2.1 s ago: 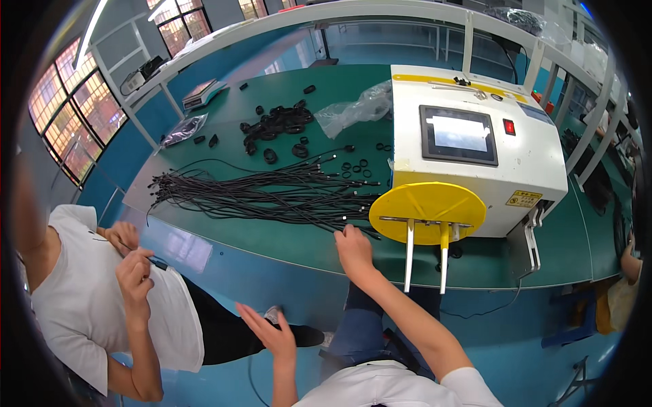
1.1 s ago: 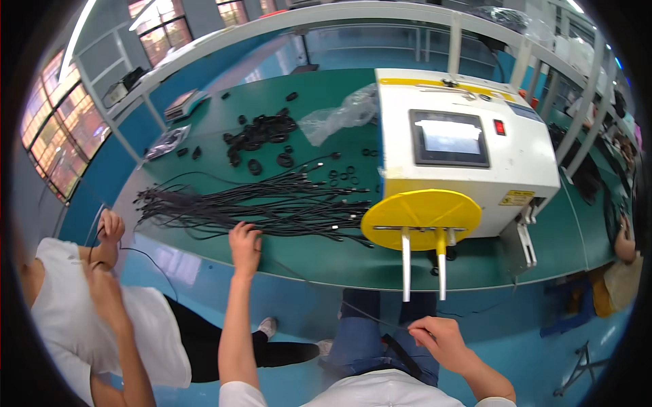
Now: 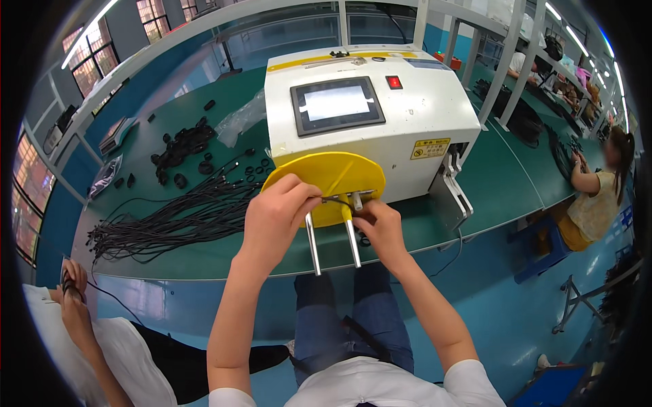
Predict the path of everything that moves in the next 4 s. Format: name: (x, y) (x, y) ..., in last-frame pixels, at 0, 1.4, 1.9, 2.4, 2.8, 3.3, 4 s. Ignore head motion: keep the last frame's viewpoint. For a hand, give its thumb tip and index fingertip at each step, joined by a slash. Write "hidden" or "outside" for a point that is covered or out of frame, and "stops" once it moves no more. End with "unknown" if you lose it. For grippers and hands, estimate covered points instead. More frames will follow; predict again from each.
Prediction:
black cable: (328, 199) (313, 184) (299, 204) (295, 204) (287, 205) (267, 228) (265, 233)
left hand: (316, 201)/(310, 198) (299, 188)/(296, 186) (283, 217)/(280, 215) (280, 215)/(278, 213) (272, 216)/(270, 215) (258, 235)/(260, 233) (257, 241)/(260, 243)
right hand: (354, 220)/(358, 211) (354, 203)/(358, 201) (360, 206)/(358, 201) (364, 203)/(363, 200) (355, 208)/(363, 206) unknown

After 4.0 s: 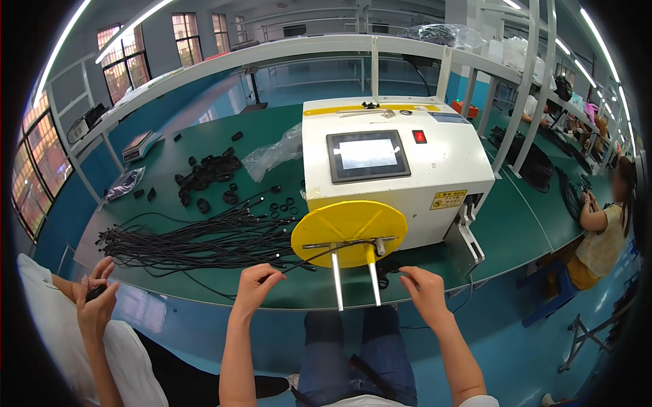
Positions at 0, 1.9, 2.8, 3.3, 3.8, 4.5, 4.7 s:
black cable: (287, 269) (356, 274) (353, 277) (355, 282) (355, 281) (358, 281) (364, 278)
left hand: (279, 275)/(281, 278) (357, 302)/(368, 294) (359, 308)/(361, 299) (361, 307)/(358, 301) (353, 306)/(351, 301) (352, 296)/(344, 271) (360, 292)/(356, 258)
right hand: (403, 277)/(404, 269) (404, 291)/(404, 286) (378, 302)/(373, 301) (385, 281)/(380, 272) (385, 299)/(387, 279) (353, 312)/(349, 313) (349, 313)/(344, 313)

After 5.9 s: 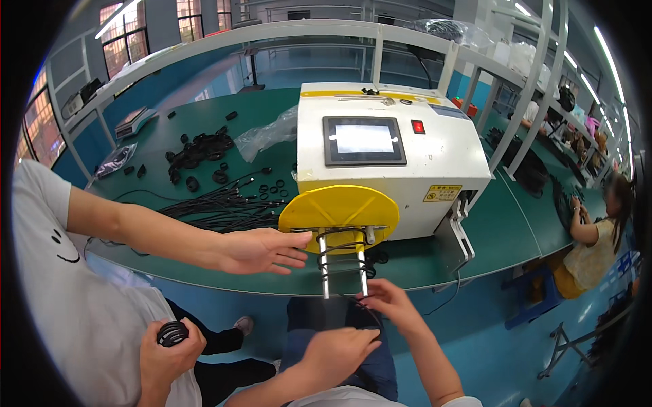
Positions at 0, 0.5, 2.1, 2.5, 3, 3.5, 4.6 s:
black cable: (343, 265) (342, 268) (298, 269) (286, 280) (249, 267) (253, 280) (268, 281)
left hand: (363, 338)/(364, 330) (267, 316)/(277, 316) (295, 340)/(287, 338) (253, 269)/(256, 261) (249, 268)/(255, 273) (262, 353)/(265, 356) (282, 244)/(281, 245)
right hand: (366, 303)/(359, 286) (386, 265)/(381, 256) (302, 278)/(300, 262) (281, 253)/(274, 253) (270, 244)/(260, 244) (270, 238)/(259, 239) (277, 262)/(270, 259)

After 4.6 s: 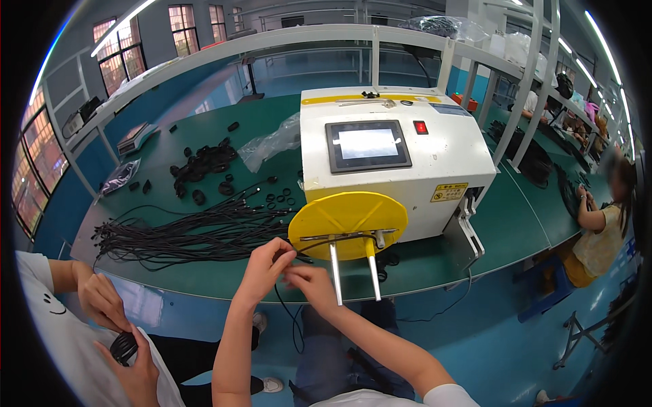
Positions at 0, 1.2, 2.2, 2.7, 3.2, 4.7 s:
black cable: (280, 290) (242, 276) (272, 274) (344, 279) (357, 280) (356, 279)
left hand: (292, 253)/(291, 255) (237, 277)/(239, 282) (261, 279)/(264, 284) (309, 291)/(310, 292) (345, 299)/(335, 298) (330, 301)/(329, 292)
right hand: (288, 271)/(281, 268) (347, 321)/(339, 319) stops

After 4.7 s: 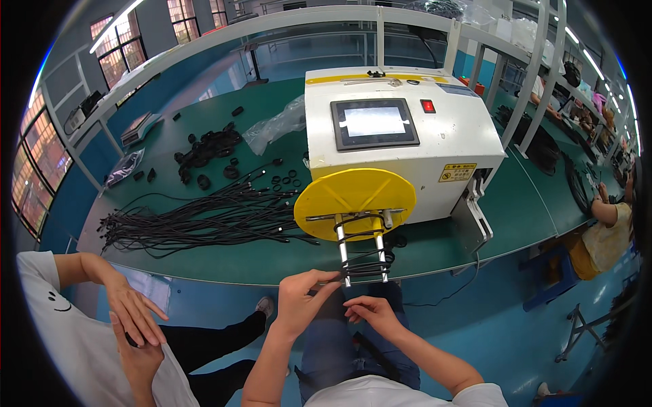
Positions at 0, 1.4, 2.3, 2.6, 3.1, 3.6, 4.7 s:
black cable: (363, 260) (363, 257) (383, 286) (389, 277) (399, 288) (332, 274) (249, 245)
left hand: (337, 283)/(335, 274) (344, 286)/(351, 287) (291, 383)/(300, 377) (334, 352)/(339, 338) (359, 320)/(359, 323) (320, 289)/(319, 279) (246, 238)/(250, 247)
right hand: (354, 307)/(344, 305) (366, 315)/(357, 320) (375, 339)/(335, 297) (394, 292)/(382, 287) (365, 324)/(348, 304) (344, 282)/(335, 286) (383, 265)/(376, 259)

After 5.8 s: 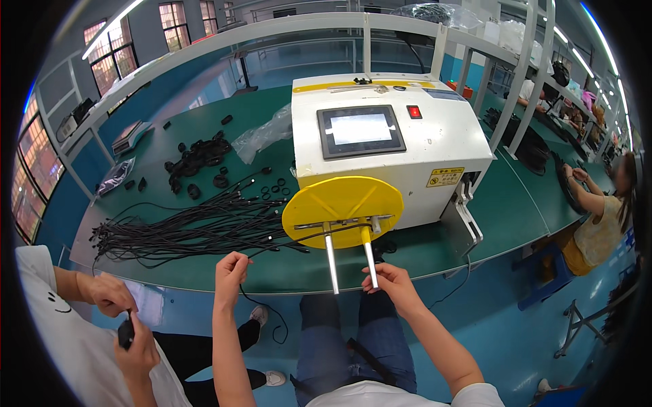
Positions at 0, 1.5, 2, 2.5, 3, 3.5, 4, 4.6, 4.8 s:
black cable: (249, 259) (353, 263) (351, 263) (351, 265) (352, 266) (352, 267) (353, 264) (355, 264) (363, 260)
left hand: (245, 256)/(248, 264) (337, 284)/(331, 282) (333, 286)/(335, 279) (324, 285)/(325, 278) (326, 287)/(326, 280) (361, 348)/(360, 343) (302, 325)/(303, 320) (322, 267)/(336, 269) (330, 287)/(339, 297)

